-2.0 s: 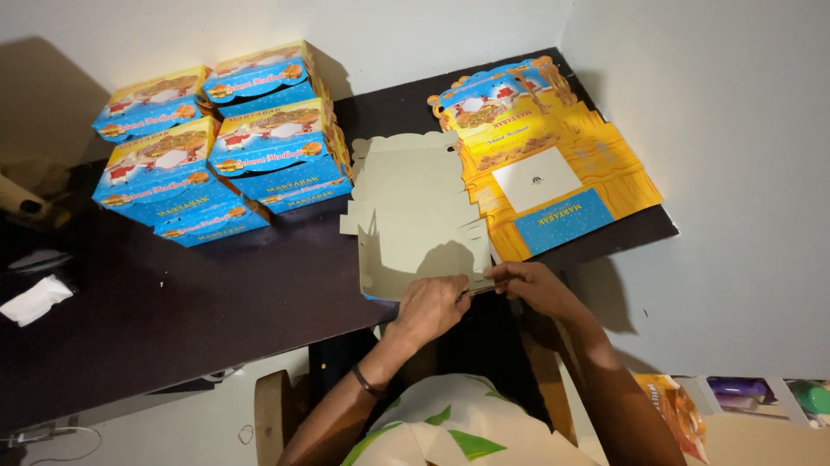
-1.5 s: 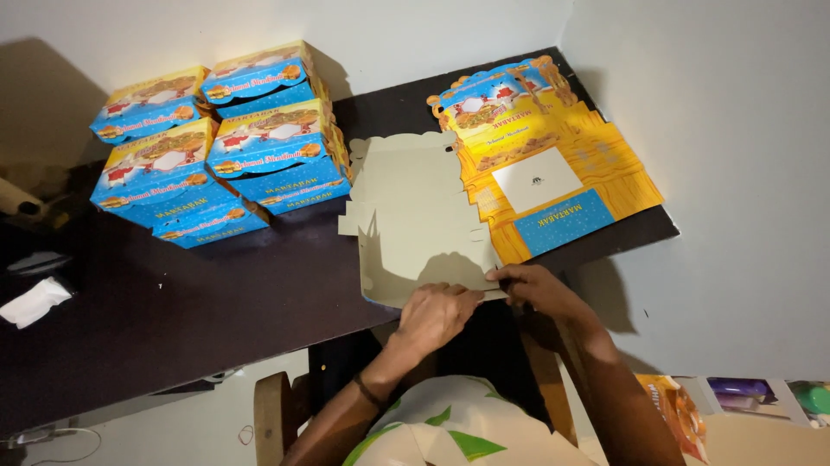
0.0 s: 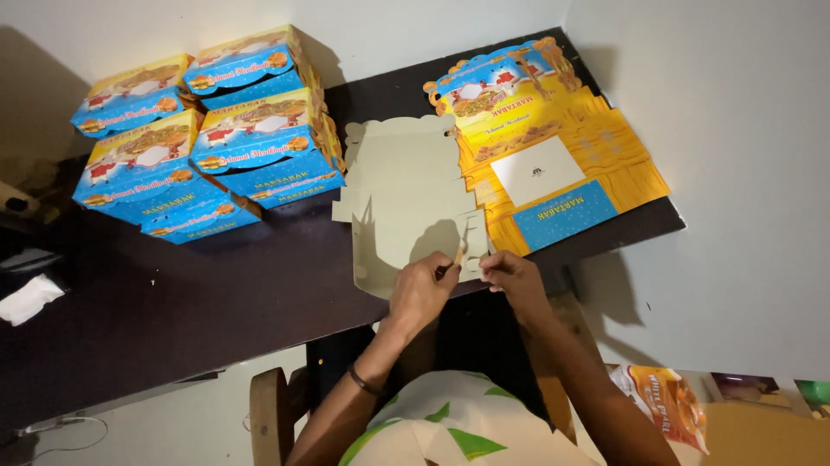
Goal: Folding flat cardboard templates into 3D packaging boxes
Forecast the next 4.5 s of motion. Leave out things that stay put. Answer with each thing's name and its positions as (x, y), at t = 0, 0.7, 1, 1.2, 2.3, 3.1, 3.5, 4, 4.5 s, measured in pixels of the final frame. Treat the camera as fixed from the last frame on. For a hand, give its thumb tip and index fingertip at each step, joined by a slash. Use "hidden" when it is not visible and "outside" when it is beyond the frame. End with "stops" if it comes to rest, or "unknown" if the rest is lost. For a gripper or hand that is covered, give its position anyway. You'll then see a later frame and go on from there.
left hand: (454, 265)/(448, 275) (452, 256)/(454, 259) (446, 256)/(450, 259) (440, 256)/(445, 267) (441, 258)/(443, 250) (443, 257)/(448, 249) (445, 255)/(447, 257) (448, 253)/(446, 252) (449, 254)/(453, 254)
right hand: (486, 273)/(483, 264) (470, 270)/(464, 258) (460, 266)/(458, 260) (462, 266)/(461, 262) (463, 259)/(466, 259) (461, 260)/(460, 268) (464, 259)/(463, 269) (465, 255)/(465, 263) (461, 261)/(458, 265)

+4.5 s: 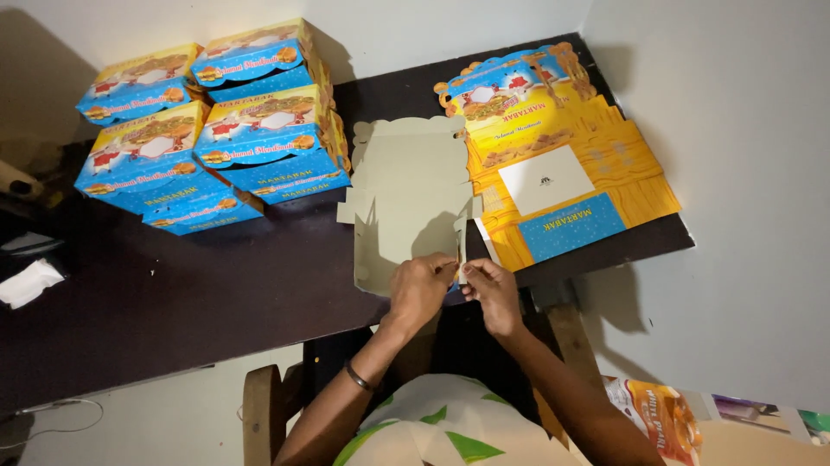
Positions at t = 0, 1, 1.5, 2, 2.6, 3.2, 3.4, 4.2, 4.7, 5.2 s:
yellow and blue cardboard box template with plain grey inside: (410, 206) (408, 207) (407, 208) (406, 208) (405, 207) (407, 209) (408, 213) (409, 226) (408, 228) (411, 236)
left hand: (453, 261)/(457, 261) (442, 268)/(451, 269) (452, 289)/(455, 276) (448, 281)/(441, 248) (455, 284)/(447, 249) (442, 284)/(431, 285) (427, 293)/(418, 293) (399, 323)/(398, 316) (399, 324)/(409, 322) (394, 339)/(418, 320)
right hand: (464, 268)/(461, 271) (458, 270)/(455, 275) (460, 274)/(456, 276) (459, 274)/(454, 277) (465, 266)/(455, 273) (460, 280)/(451, 276) (471, 272)/(460, 264) (478, 272)/(475, 257) (475, 275)/(463, 255) (447, 269)/(443, 265)

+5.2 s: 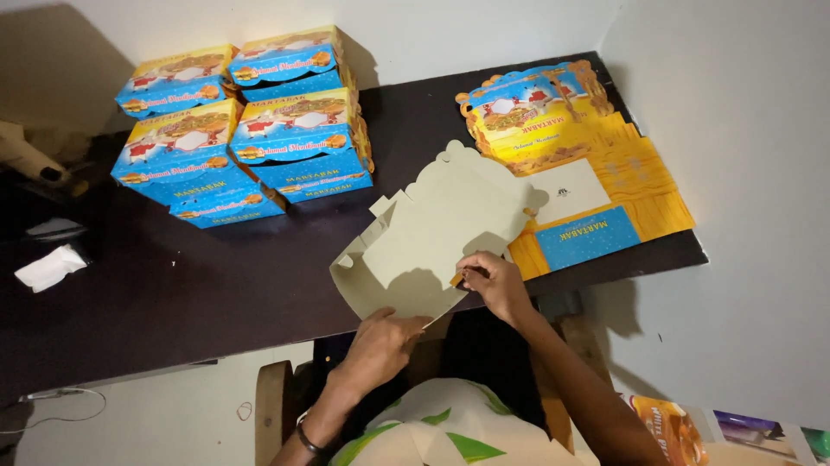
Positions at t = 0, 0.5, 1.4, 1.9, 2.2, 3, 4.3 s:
yellow and blue cardboard box template with plain grey inside: (429, 237) (426, 231) (417, 232) (413, 227) (400, 234) (388, 251) (387, 255)
left hand: (408, 337)/(433, 319) (420, 326)/(442, 321) (451, 287)/(433, 280) (486, 254)/(454, 261) (459, 256)/(440, 272) (433, 290)/(416, 314) (430, 285)/(422, 301)
right hand: (463, 271)/(458, 267) (461, 278)/(455, 275) (454, 287)/(452, 288) (452, 286)/(451, 286) (454, 285)/(451, 284) (455, 290)/(454, 297) (450, 296)/(453, 300)

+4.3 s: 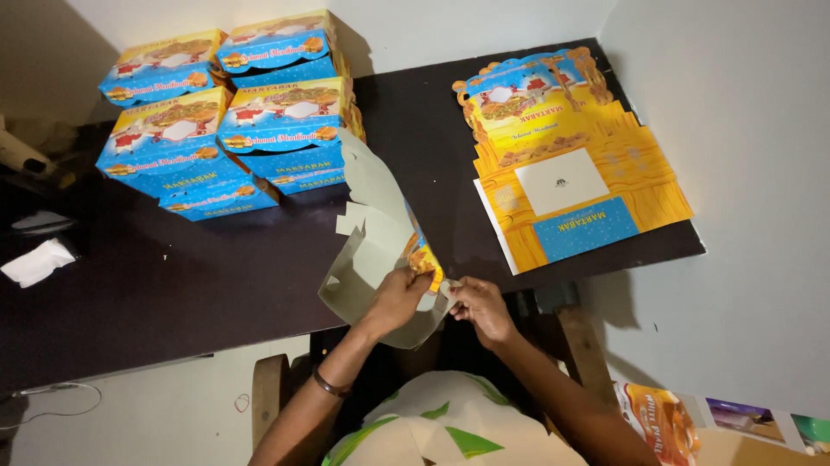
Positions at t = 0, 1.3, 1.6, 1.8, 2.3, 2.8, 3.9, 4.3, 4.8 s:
yellow and blue cardboard box template with plain grey inside: (385, 250) (387, 250) (388, 250) (391, 251) (393, 253) (395, 253) (402, 246) (397, 250) (409, 249)
left hand: (429, 280)/(421, 296) (434, 281)/(443, 274) (438, 283)/(446, 273) (443, 285)/(445, 273) (442, 287)/(451, 279) (456, 296)/(453, 290) (413, 260)/(409, 259) (322, 249)/(323, 230) (347, 256)/(350, 243)
right hand: (450, 290)/(453, 294) (448, 290)/(448, 293) (448, 290)/(448, 294) (448, 289)/(448, 292) (449, 291)/(455, 294) (453, 283)/(451, 286) (470, 290)/(467, 284) (432, 343)/(420, 332) (465, 299)/(467, 300)

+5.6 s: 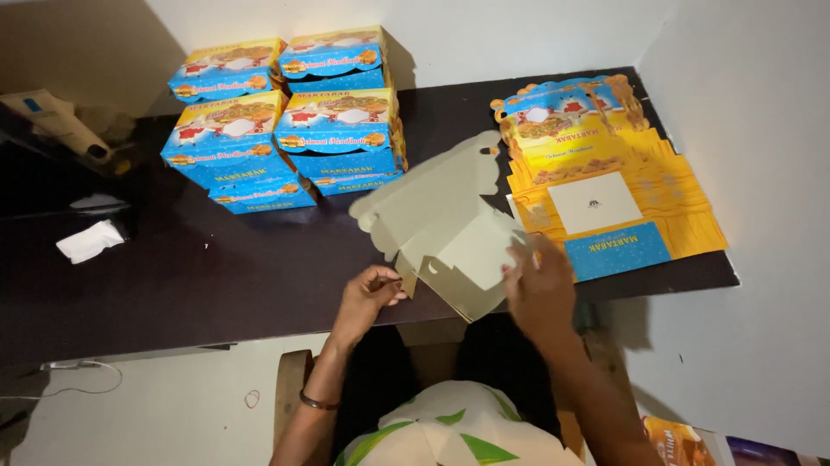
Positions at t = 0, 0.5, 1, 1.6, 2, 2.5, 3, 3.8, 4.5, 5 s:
yellow and blue cardboard box template with plain grey inside: (445, 236) (449, 233) (452, 232) (441, 233) (440, 232) (451, 230) (454, 229) (464, 234) stops
left hand: (399, 287)/(399, 277) (410, 291)/(411, 278) (417, 289)/(422, 267) (411, 277)/(406, 273) (415, 275)/(407, 275) (430, 287)/(426, 282) (426, 294)/(437, 282) (424, 292)/(428, 271) (424, 288)/(416, 271) (426, 292)/(430, 294)
right hand: (508, 263)/(510, 244) (439, 299)/(439, 293) (450, 299)/(448, 302) (463, 299)/(452, 300) (464, 309)/(450, 305) (458, 310)/(449, 308) (441, 292)/(441, 282) (439, 286)/(437, 281) (432, 276)/(427, 264) (441, 269)/(433, 273)

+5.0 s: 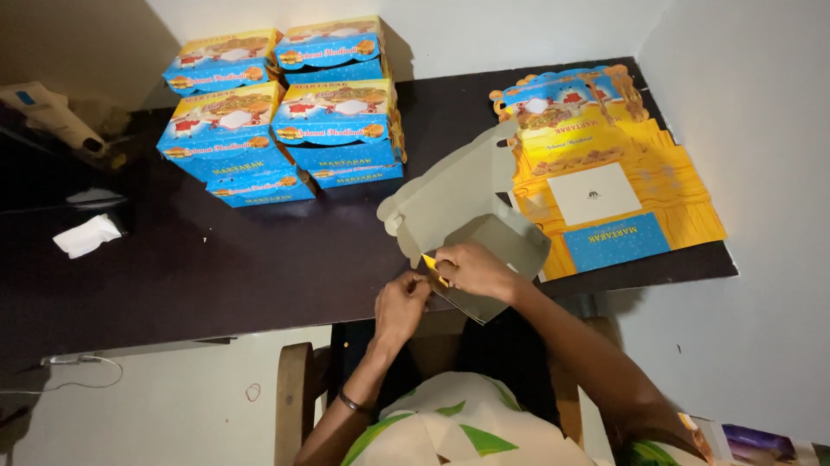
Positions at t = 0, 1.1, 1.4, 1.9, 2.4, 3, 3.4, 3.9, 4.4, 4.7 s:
yellow and blue cardboard box template with plain grey inside: (471, 227) (494, 241) (494, 243) (496, 251) (497, 254) (499, 253) (493, 251) stops
left hand: (428, 284)/(431, 287) (430, 278)/(431, 287) (431, 280)/(429, 286) (436, 279)/(434, 285) (435, 278)/(432, 284) (436, 277)/(434, 281) (435, 271)/(433, 274) stops
right hand: (442, 261)/(434, 266) (449, 275)/(445, 279) (450, 277)/(445, 280) (447, 278)/(448, 280) (449, 282)/(449, 284) (446, 281)/(446, 281) (446, 271)/(442, 274) (446, 253)/(442, 255) (442, 263)/(440, 264) (440, 260)/(440, 264)

